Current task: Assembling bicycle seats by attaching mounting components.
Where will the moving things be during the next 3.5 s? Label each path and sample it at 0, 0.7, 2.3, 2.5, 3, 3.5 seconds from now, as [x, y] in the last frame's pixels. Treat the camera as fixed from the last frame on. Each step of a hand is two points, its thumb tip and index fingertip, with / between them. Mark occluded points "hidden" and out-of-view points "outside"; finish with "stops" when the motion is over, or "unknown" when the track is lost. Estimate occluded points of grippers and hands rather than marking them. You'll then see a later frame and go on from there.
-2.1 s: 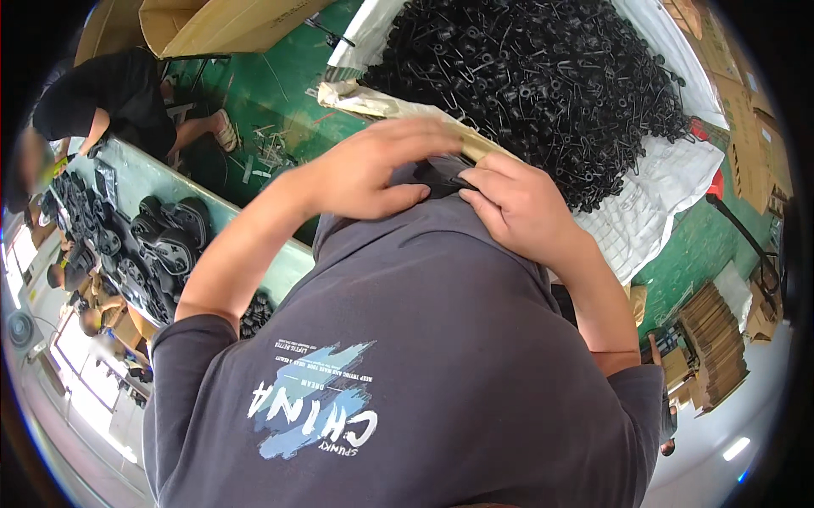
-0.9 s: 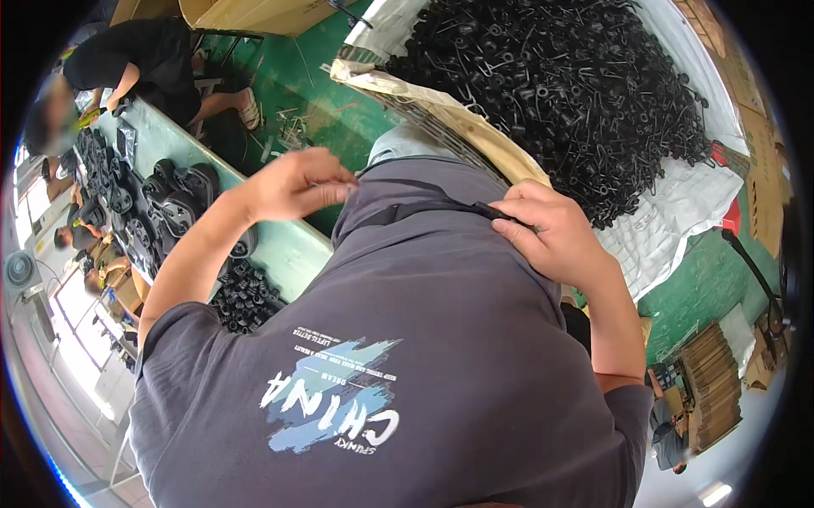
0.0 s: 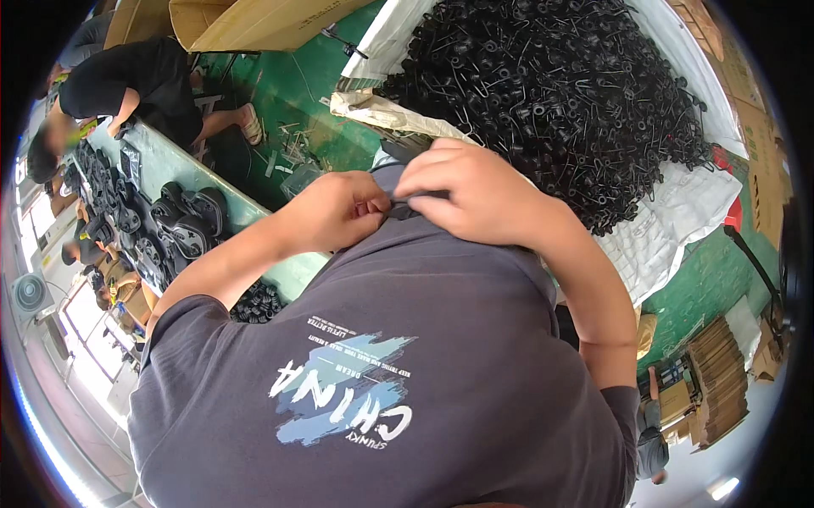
left hand: [375, 222]/[381, 213] [366, 227]/[367, 221] [372, 242]/[374, 230] [396, 208]/[416, 171] [429, 207]/[444, 199] [366, 199]/[389, 180]
right hand: [421, 205]/[409, 195] [398, 227]/[406, 217] [482, 234]/[456, 199] [506, 230]/[498, 196] [500, 223]/[508, 209] [502, 225]/[501, 220]

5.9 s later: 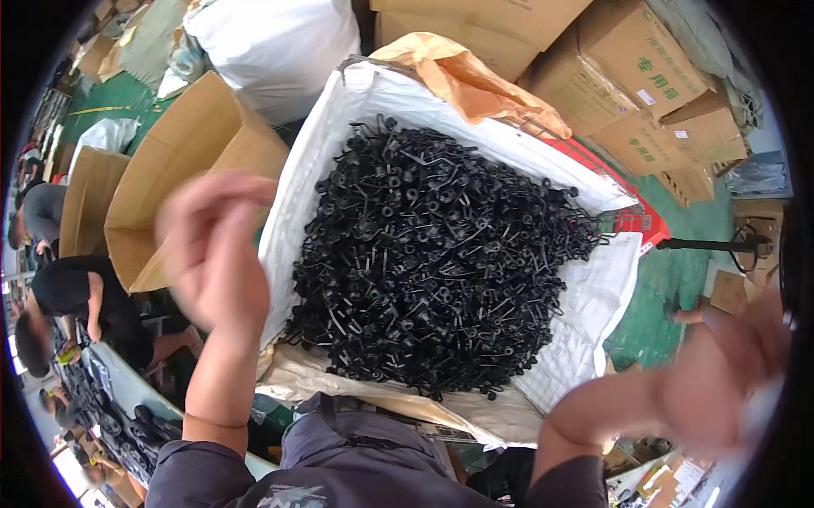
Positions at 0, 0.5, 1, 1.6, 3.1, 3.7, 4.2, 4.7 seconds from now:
bunch of black saddle rails with springs: hidden [427, 210] [422, 211] [422, 210] [427, 224] [447, 227] [441, 280] [386, 356]
left hand: [239, 204]/[233, 177] [375, 208]/[389, 249] [378, 215]/[396, 229] [380, 226]/[394, 235] [381, 243]/[402, 244] [384, 249]/[407, 254] [367, 293]/[392, 299] [298, 359]/[328, 360]

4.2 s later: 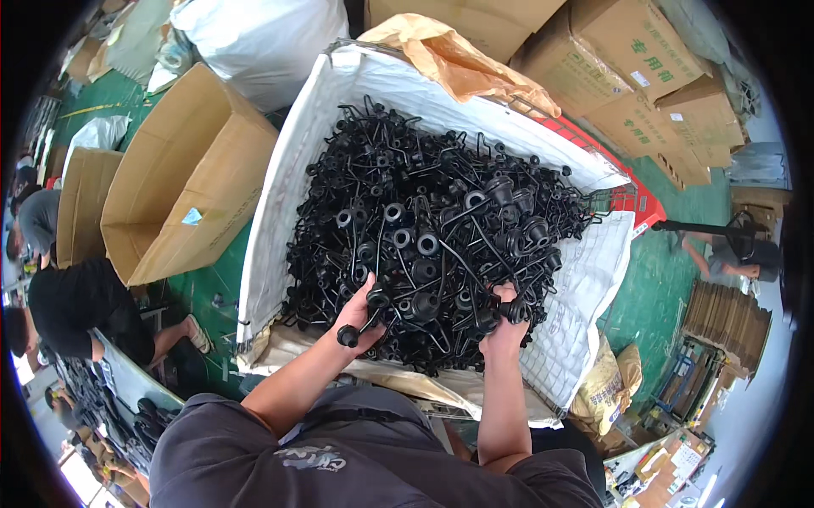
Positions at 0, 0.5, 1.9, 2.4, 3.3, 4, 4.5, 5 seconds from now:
bunch of black saddle rails with springs: [445, 260] [408, 306] outside outside outside outside outside hidden
left hand: [371, 271]/[395, 278] [301, 339]/[332, 339] unknown
right hand: [498, 290]/[494, 291] [482, 368]/[474, 354] unknown

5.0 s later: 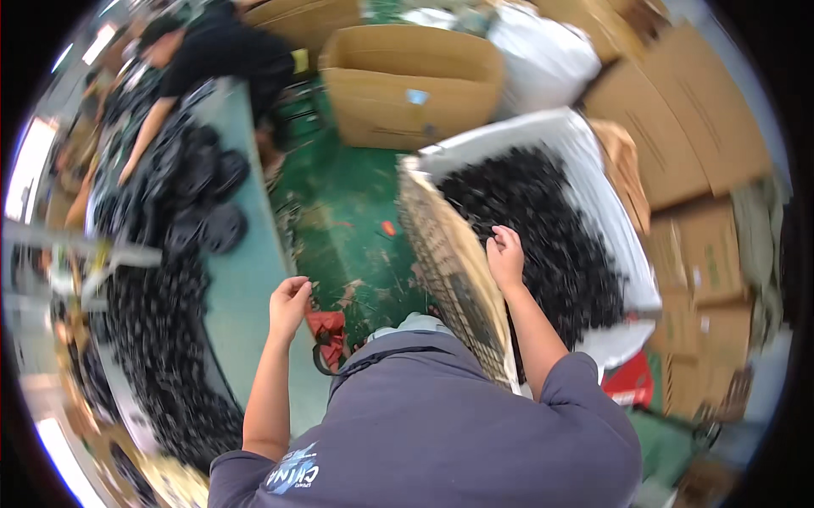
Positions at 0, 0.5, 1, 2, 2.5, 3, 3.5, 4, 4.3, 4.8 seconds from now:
bunch of black saddle rails with springs: hidden hidden [478, 253] [459, 254] [462, 258] [462, 257] [451, 259] [453, 257] [453, 258] [465, 259]
left hand: [306, 284]/[306, 281] [481, 219]/[479, 219] [447, 194]/[443, 209] [449, 215]/[440, 244] [460, 216]/[459, 245] [466, 222]/[446, 247] [441, 217]/[423, 247] [440, 211]/[442, 242] [442, 212]/[446, 238] [461, 210]/[472, 229]
right hand: [488, 241]/[492, 229] [520, 324]/[518, 323] [515, 270]/[514, 273] [500, 241]/[480, 255] [491, 251]/[478, 259] [495, 247]/[481, 254] [486, 249]/[479, 256] [487, 245]/[477, 258] [485, 247]/[473, 256] [490, 251]/[483, 256]

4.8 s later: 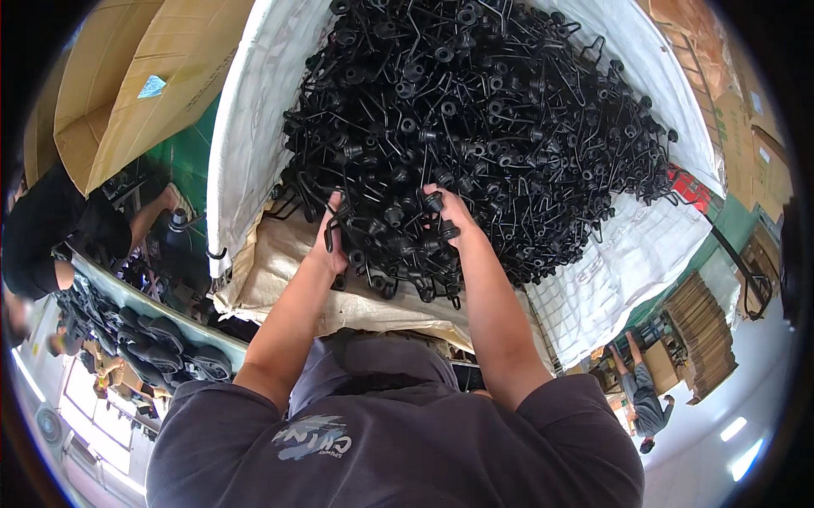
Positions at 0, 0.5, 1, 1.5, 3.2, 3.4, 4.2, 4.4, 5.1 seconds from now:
bunch of black saddle rails with springs: [392, 239] [394, 234] [396, 240] [411, 252] [241, 433] [233, 444] [282, 441] [309, 423] [309, 423]
single black saddle rail: hidden hidden hidden hidden hidden hidden [307, 440] [307, 440] [310, 407]
pile of black plastic rings: hidden hidden hidden hidden hidden [356, 418] [356, 418] [356, 418] [380, 390]
left hand: [335, 189]/[373, 193] [342, 182]/[385, 198] [343, 193]/[387, 209] [353, 222]/[391, 227] outside outside [305, 483]/[301, 472] [321, 467]/[324, 463] [367, 387]/[380, 383]
right hand: [423, 189]/[419, 195] [422, 182]/[415, 190] [429, 188]/[419, 193] [429, 198]/[420, 207] outside outside/[234, 503] [272, 468]/[273, 465] [283, 454]/[282, 450] [307, 394]/[305, 392]

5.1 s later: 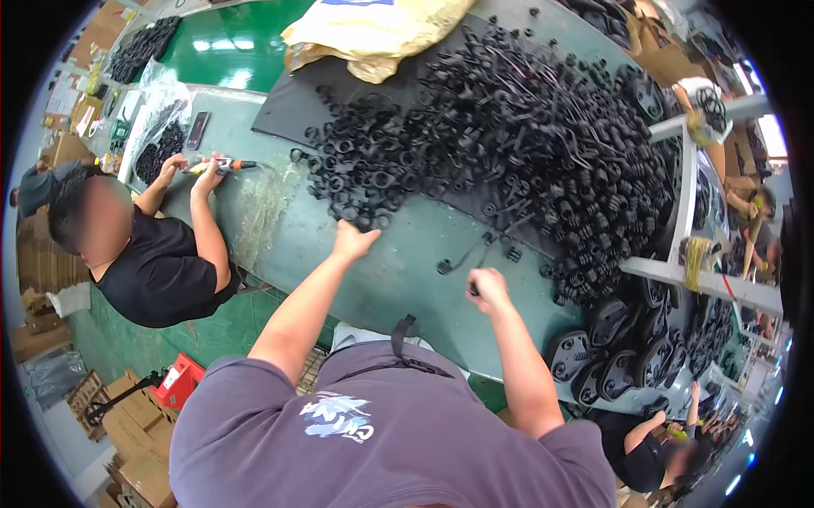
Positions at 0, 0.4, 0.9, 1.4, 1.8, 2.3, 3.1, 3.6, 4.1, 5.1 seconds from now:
single black saddle rail: [473, 258] [492, 220] [557, 166] [610, 135] [542, 128] hidden hidden hidden hidden hidden
pile of black plastic rings: [359, 171] [375, 126] [371, 137] stops
black bicycle saddle: [608, 320] [608, 320] [608, 320] [608, 320] [608, 320] [608, 320] [610, 325] [607, 335] [553, 328] [391, 280]
stack of black bicycle saddles: [630, 362] [630, 362] [630, 362] [630, 362] [630, 362] [630, 362] [617, 358] [609, 357] [562, 357] [533, 347]
left hand: [376, 231]/[358, 222] [394, 147]/[378, 138] [370, 228]/[364, 206] [375, 270]/[375, 253] [372, 268]/[373, 252] [396, 274]/[398, 259] [594, 306]/[569, 296] [572, 321]/[574, 302] [501, 310]/[513, 288] [358, 285]/[352, 259]
right hand: [470, 277]/[473, 280] [517, 228]/[514, 227] [573, 155]/[561, 144] [578, 95]/[572, 97] [531, 123]/[532, 121] [514, 303]/[525, 294] [635, 386]/[619, 383] [633, 380]/[627, 374] [587, 387]/[585, 381] [538, 370]/[563, 357]

